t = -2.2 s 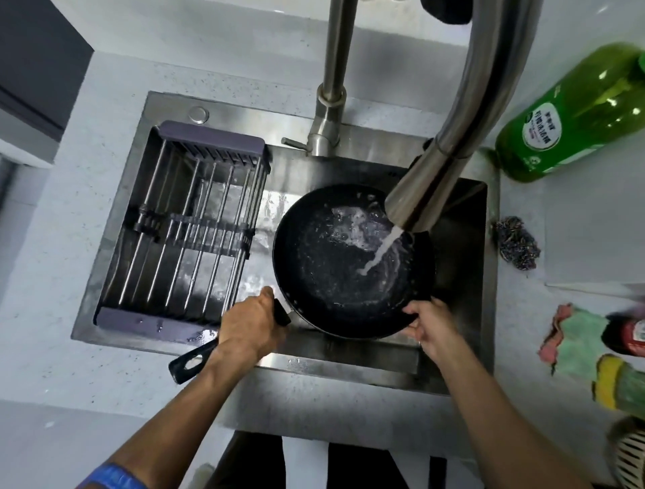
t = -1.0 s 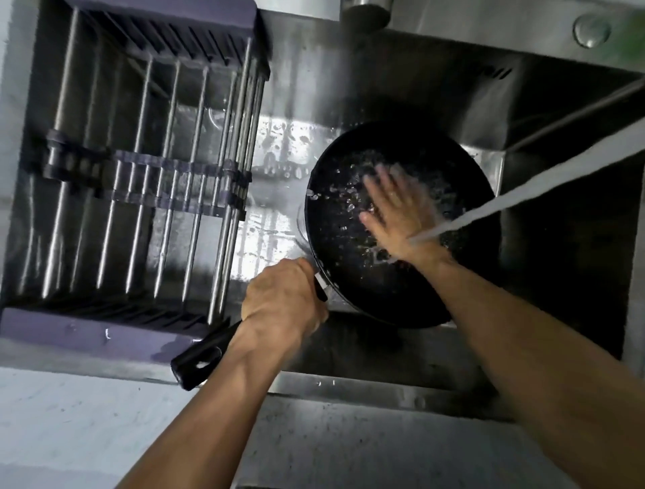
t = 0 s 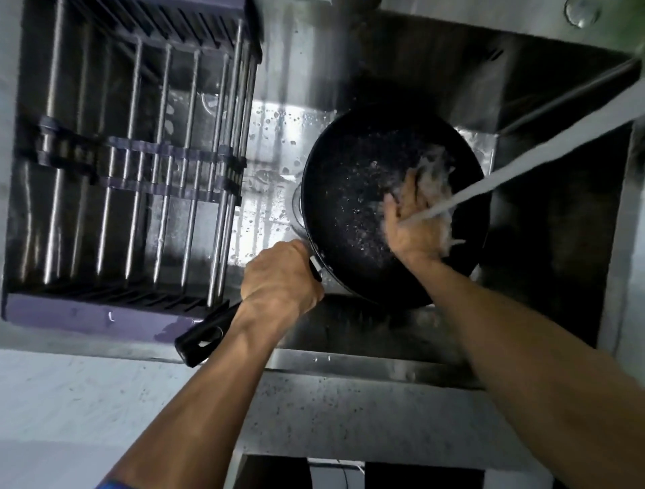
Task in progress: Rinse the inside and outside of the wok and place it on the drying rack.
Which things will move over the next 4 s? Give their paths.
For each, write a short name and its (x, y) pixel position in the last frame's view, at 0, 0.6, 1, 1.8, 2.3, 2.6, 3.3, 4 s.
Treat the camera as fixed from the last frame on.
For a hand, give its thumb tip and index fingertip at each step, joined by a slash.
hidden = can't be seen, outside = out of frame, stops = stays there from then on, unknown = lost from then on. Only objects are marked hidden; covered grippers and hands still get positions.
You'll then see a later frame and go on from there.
black wok with handle: (395, 206) (393, 198) (397, 202) (403, 203) (426, 203) (474, 206) (423, 171) (472, 193)
left hand: (308, 282)/(308, 265) (307, 279)/(307, 266) (309, 281)/(306, 266) (313, 268)/(296, 242) (356, 275)/(307, 276) (392, 272)/(346, 304) (333, 329)/(328, 338) (307, 307)/(318, 299)
right hand: (385, 195)/(407, 169) (331, 173)/(360, 152) (419, 260)/(428, 227) (441, 251)/(435, 226) unknown

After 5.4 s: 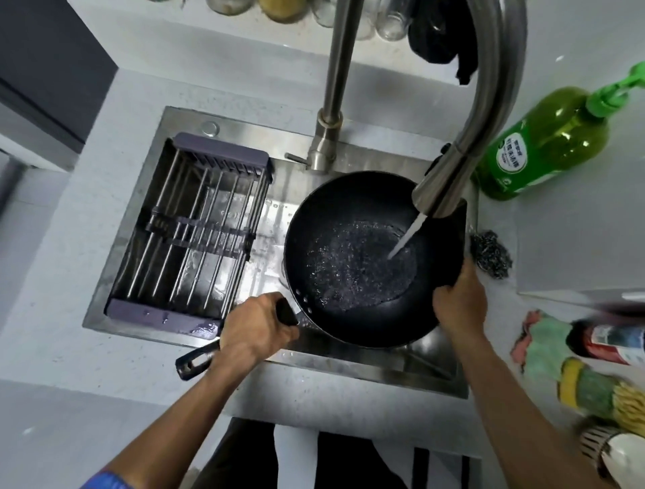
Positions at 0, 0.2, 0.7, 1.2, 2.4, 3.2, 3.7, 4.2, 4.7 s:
black wok with handle: (373, 259) (369, 256) (365, 266) (363, 282) (325, 256) (176, 224) (165, 195) (168, 216) (184, 221)
steel faucet with pull-out spray head: (443, 184) (443, 184) (443, 184) (443, 184) (432, 186) (378, 198) (377, 197) (350, 196) (329, 190)
left hand: (295, 328)/(285, 319) (297, 320)/(280, 305) (288, 326)/(274, 310) (282, 342)/(274, 326) (272, 341)/(281, 340) (147, 387)/(107, 404) (131, 331)/(106, 335) (145, 326)/(131, 323) (150, 321)/(104, 316)
right hand: (445, 292)/(460, 258) (341, 300)/(339, 261) (342, 258)/(355, 230) (293, 240)/(317, 212) (428, 166)/(434, 168) (362, 188)/(362, 203) (353, 186)/(349, 196) (315, 193)/(310, 190) (294, 189)/(290, 193)

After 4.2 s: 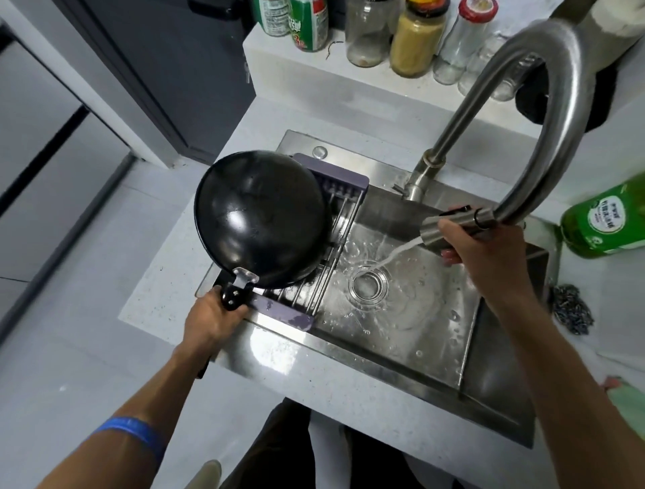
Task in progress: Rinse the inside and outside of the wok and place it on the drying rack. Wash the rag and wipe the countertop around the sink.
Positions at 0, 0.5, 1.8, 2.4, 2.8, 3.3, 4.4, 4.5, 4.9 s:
green and pink rag: (625, 401) (625, 401) (625, 401) (625, 401) (625, 401) (625, 401) (625, 401) (625, 401) (607, 400)
steel faucet with pull-out spray head: (450, 228) (428, 220) (531, 247) (528, 278) (499, 290) (416, 283) (482, 250) stops
left hand: (249, 306)/(237, 301) (253, 303)/(218, 291) (304, 327)/(318, 316) (307, 326)/(317, 320) (306, 328)/(317, 321) (307, 326)/(316, 320) (412, 340)/(412, 318) (416, 344)/(417, 323) (417, 348)/(418, 336)
right hand: (439, 220)/(439, 216) (417, 214)/(413, 216) (523, 244)/(526, 251) (501, 274)/(520, 279) (477, 287)/(484, 298) (399, 278)/(410, 282) (556, 365)/(578, 353) (570, 393)/(607, 378) (549, 392)/(551, 393)

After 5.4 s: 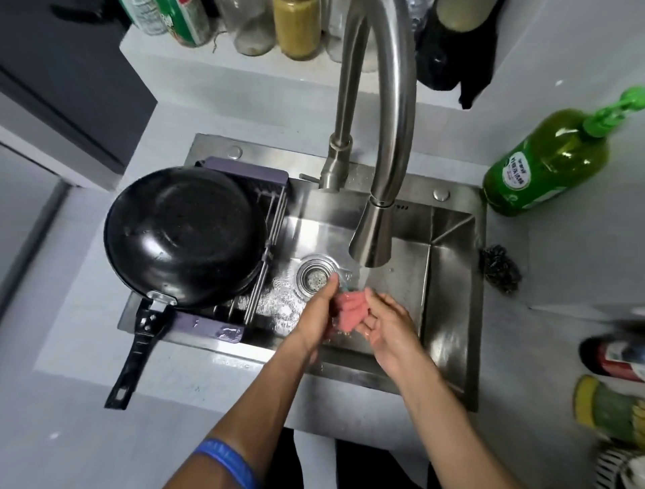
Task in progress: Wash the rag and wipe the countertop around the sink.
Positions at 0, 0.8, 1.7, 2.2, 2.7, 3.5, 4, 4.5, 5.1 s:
green and pink rag: (350, 310) (345, 312) (338, 304) hidden hidden hidden (355, 277) (321, 281) (273, 286)
left hand: (334, 272)/(363, 290) (343, 295)/(351, 285) (342, 283)/(350, 285) unknown
right hand: (362, 291)/(355, 295) (341, 283)/(339, 283) (347, 277)/(346, 275) unknown

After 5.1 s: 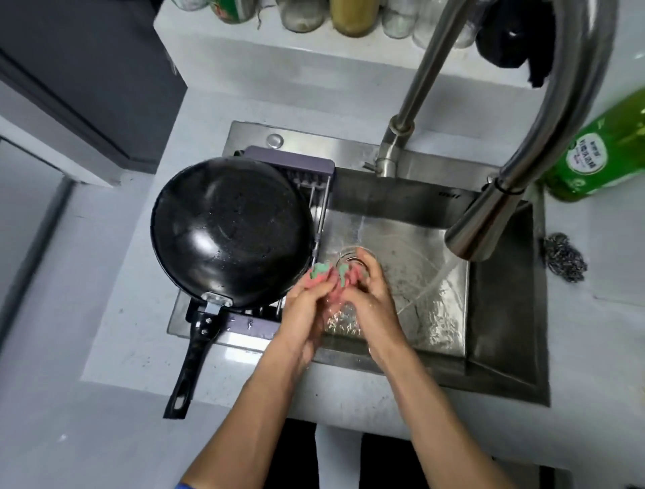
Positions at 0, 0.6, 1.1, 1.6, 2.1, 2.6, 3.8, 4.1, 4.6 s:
green and pink rag: (334, 282) (358, 305) (518, 419) (519, 423) (527, 434) (554, 446) (464, 389) (375, 382) (379, 376)
left hand: (335, 272)/(344, 266) (338, 310)/(341, 287) (530, 445)/(527, 426) (548, 445)/(565, 452) (543, 470)/(554, 452) outside/(518, 484) (355, 435)/(360, 438) (284, 411)/(283, 415) (190, 406)/(179, 383)
right hand: (334, 288)/(346, 256) (416, 304)/(406, 301) (581, 406)/(576, 391) (549, 452)/(548, 435) (574, 473)/(586, 449) (597, 423)/(618, 409) (456, 412)/(468, 379) (342, 395)/(366, 362) (323, 388)/(355, 365)

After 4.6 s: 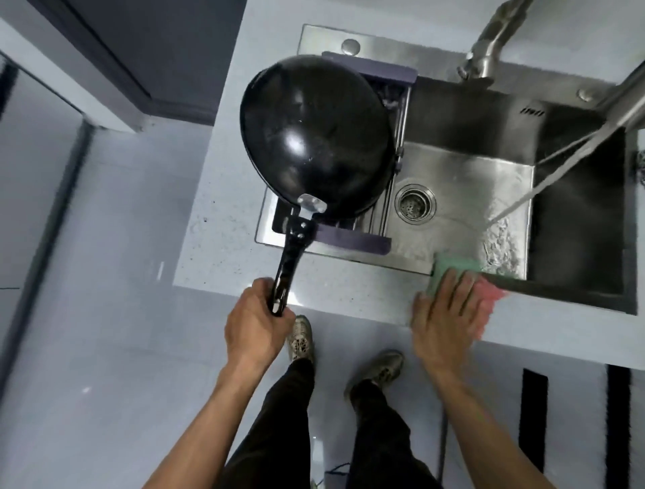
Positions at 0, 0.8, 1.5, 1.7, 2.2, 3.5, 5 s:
black wok with handle: (316, 137) (324, 142) (322, 141) (319, 130) (317, 106) (316, 68) (316, 68)
green and pink rag: (464, 287) (278, 250) (227, 206) (232, 158) (253, 86) (355, 12) (400, 30)
left hand: (289, 307)/(276, 285) (271, 282)/(278, 286) (251, 220)/(253, 195) (246, 168)/(253, 148) (245, 101)/(255, 75) (266, 69)/(264, 62) (328, 65)/(328, 49)
right hand: (416, 293)/(445, 274) (286, 266)/(295, 274) (288, 251)/(300, 270) (282, 208)/(296, 232) (260, 52)/(268, 82) (387, 28)/(382, 38) (376, 24)/(383, 22)

